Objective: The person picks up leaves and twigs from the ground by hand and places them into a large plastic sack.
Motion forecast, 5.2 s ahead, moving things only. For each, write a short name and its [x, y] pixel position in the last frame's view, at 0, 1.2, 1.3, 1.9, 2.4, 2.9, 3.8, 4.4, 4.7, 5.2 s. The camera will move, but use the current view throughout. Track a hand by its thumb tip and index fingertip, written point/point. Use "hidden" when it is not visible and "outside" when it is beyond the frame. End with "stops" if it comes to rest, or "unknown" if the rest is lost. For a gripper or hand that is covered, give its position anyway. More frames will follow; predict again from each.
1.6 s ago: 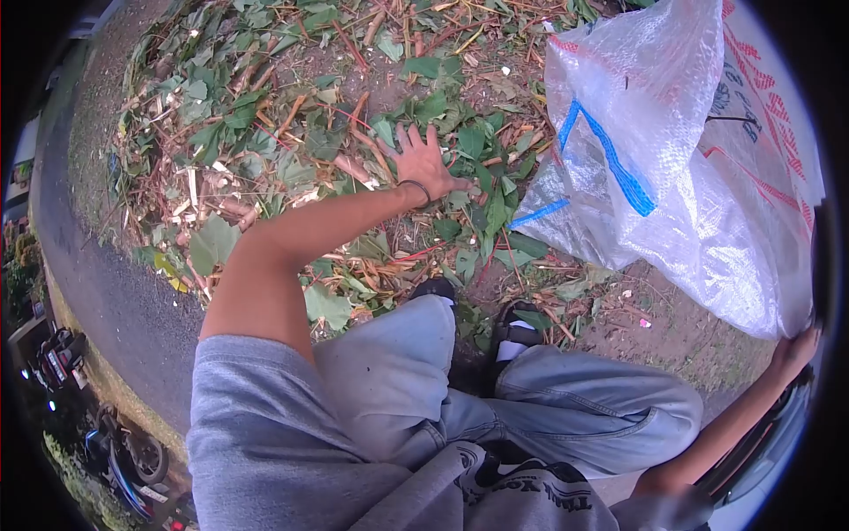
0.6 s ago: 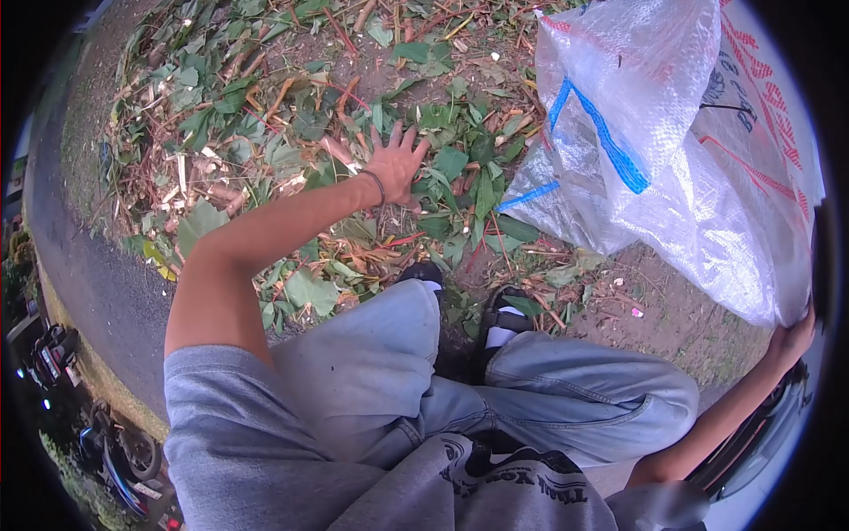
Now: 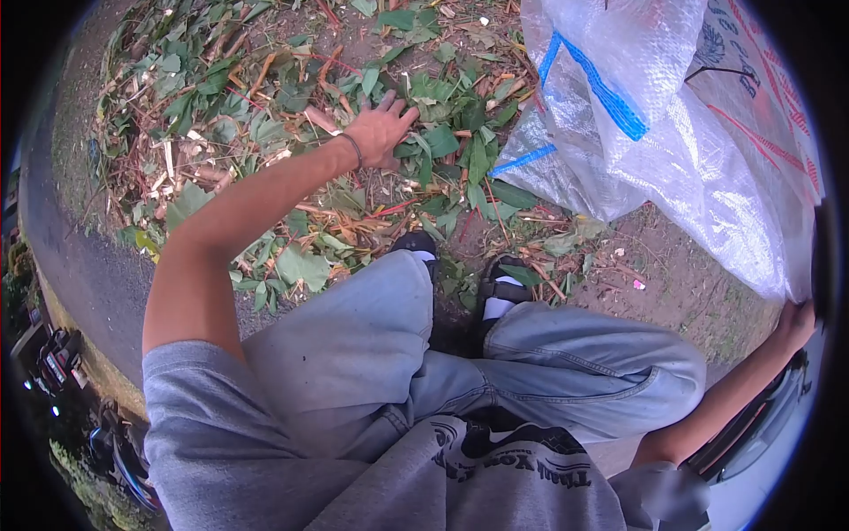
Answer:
large translucent woven plastic sack: [663, 133] [652, 130] [666, 140] [726, 151] [783, 283] [801, 305] [692, 166] [778, 141] hidden [785, 238]
bunch of green leaves and thick twigs: [378, 119] [297, 14] [263, 1] outside [688, 92] [650, 81] [592, 69] hidden hidden hidden
left hand: [391, 166]/[413, 108] [316, 41]/[316, 7] [279, 29]/[276, 0] unknown

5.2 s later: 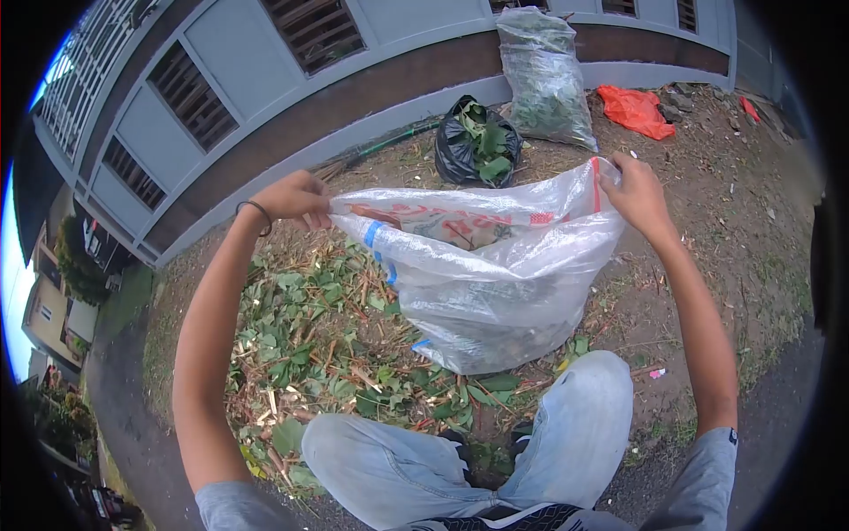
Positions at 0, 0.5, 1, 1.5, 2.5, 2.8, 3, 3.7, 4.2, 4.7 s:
large translucent woven plastic sack: [484, 272] [483, 294] [466, 286] [458, 282] [448, 275] [448, 274] [452, 272] [460, 279] [456, 290] [464, 300]
bunch of broad leaves, wood pieces and long stems: hidden hidden hidden hidden [367, 396] [360, 404] [359, 409] [343, 424] [337, 439] [339, 423]
left hand: [323, 209]/[321, 215] [373, 187]/[378, 193] [338, 178]/[341, 184] [302, 191]/[311, 197] [363, 331]/[343, 318] [383, 382]/[374, 367] [373, 398]/[364, 385] [329, 422]/[306, 426] [312, 446]/[305, 463] [342, 417]/[320, 446]
right hand: [600, 176]/[608, 170] [416, 247]/[422, 242] [466, 246]/[464, 224] [547, 236]/[534, 202] [535, 170]/[549, 150] [556, 170]/[567, 155] [551, 167]/[559, 153] [556, 166]/[564, 151] [557, 169]/[562, 157] [527, 198]/[524, 173]

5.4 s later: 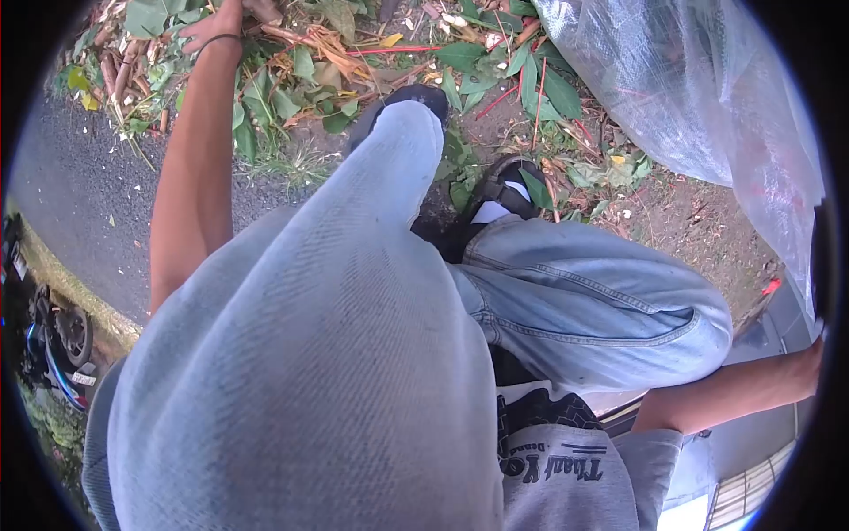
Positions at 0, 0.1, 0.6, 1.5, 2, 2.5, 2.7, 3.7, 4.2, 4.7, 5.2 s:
large translucent woven plastic sack: [696, 93] [686, 83] [713, 49] [740, 53] [736, 47] [744, 47] [744, 48] hidden hidden hidden hidden
bunch of broad leaves, wood pieces and long stems: [272, 27] [269, 40] [271, 1] outside outside outside outside [34, 180] hidden hidden hidden

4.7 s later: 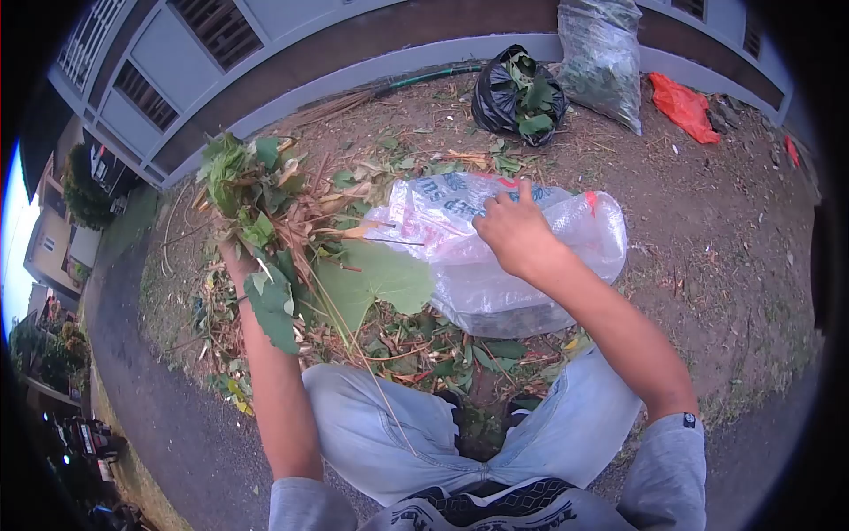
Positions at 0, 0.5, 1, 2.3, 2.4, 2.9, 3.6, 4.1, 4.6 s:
large translucent woven plastic sack: [511, 272] [522, 254] [493, 250] [517, 242] [514, 244] [505, 239] [494, 219] [507, 278] [489, 271]
bunch of broad leaves, wood pieces and long stems: [285, 232] [363, 203] [491, 211] [483, 192] [483, 192] [483, 192] [456, 116] [495, 228] [503, 241]
left hand: [214, 214]/[244, 186] [303, 187]/[303, 188] [500, 208]/[450, 237] [441, 204]/[430, 199] [433, 227]/[422, 209] [458, 211]/[443, 210] [380, 101]/[385, 109] [453, 242]/[445, 242] [460, 272]/[455, 272]
right hand: [507, 231]/[489, 218] [493, 140]/[484, 127] [511, 125]/[517, 133] [553, 126]/[541, 133] [550, 125]/[539, 132] [553, 132]/[542, 131] [610, 129]/[614, 126] [572, 240]/[577, 224] [455, 175]/[468, 139]

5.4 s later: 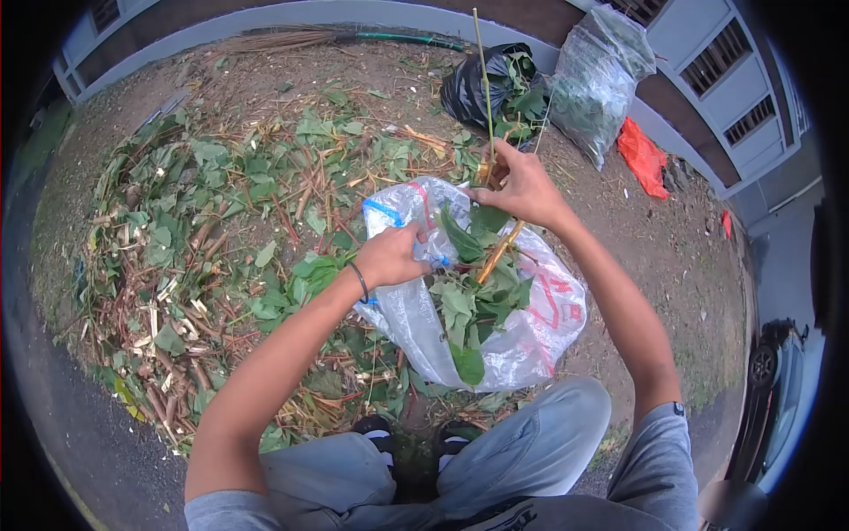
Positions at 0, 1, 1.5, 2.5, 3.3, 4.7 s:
large translucent woven plastic sack: [471, 299] [506, 343] [461, 297] [464, 270] [440, 266] [482, 306]
bunch of broad leaves, wood pieces and long stems: [484, 259] [451, 287] [469, 268] [511, 266] [499, 261] [479, 278]
left hand: [423, 268]/[418, 241] [476, 222]/[479, 202] [459, 176]/[449, 174] [437, 64]/[427, 78] [428, 72]/[418, 84] [477, 67]/[461, 92]
right hand: [476, 199]/[490, 166] [513, 250]/[540, 232] [510, 234]/[528, 215] [609, 244]/[606, 227] [516, 288]/[571, 197] [452, 226]/[464, 216]

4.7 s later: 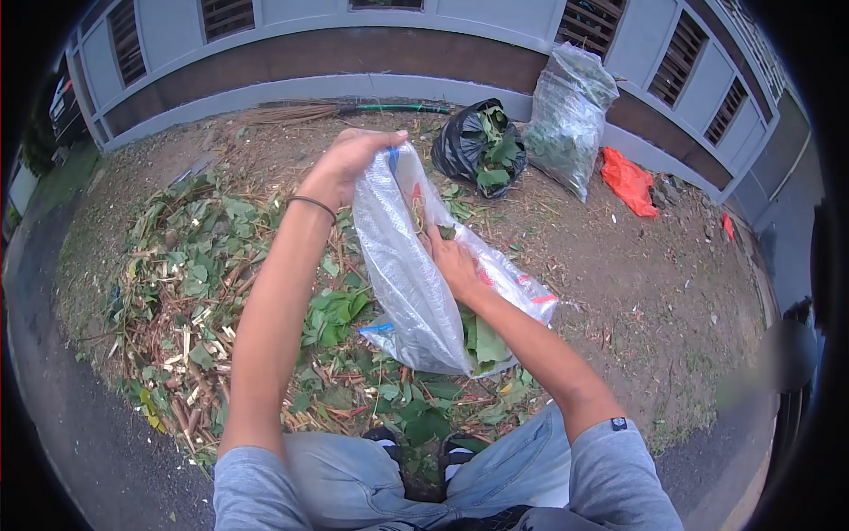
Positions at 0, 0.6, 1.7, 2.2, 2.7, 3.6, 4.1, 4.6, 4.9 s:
large translucent woven plastic sack: [431, 279] [425, 239] [494, 209] [494, 216] [495, 223] [482, 223] [488, 225] [489, 226] [488, 233]
bunch of broad leaves, wood pieces and long stems: [464, 299] [504, 267] hidden hidden hidden hidden hidden hidden hidden
sprig of bright green leaves: [334, 316] [334, 316] [334, 316] [334, 316] [334, 316] [381, 324] [388, 329] [387, 345] [414, 355]
left hand: [404, 133]/[400, 149] [386, 86]/[389, 96] [338, 15]/[322, 15] unknown
right hand: [422, 244]/[434, 238] [467, 279]/[472, 268] [667, 129]/[661, 124] unknown

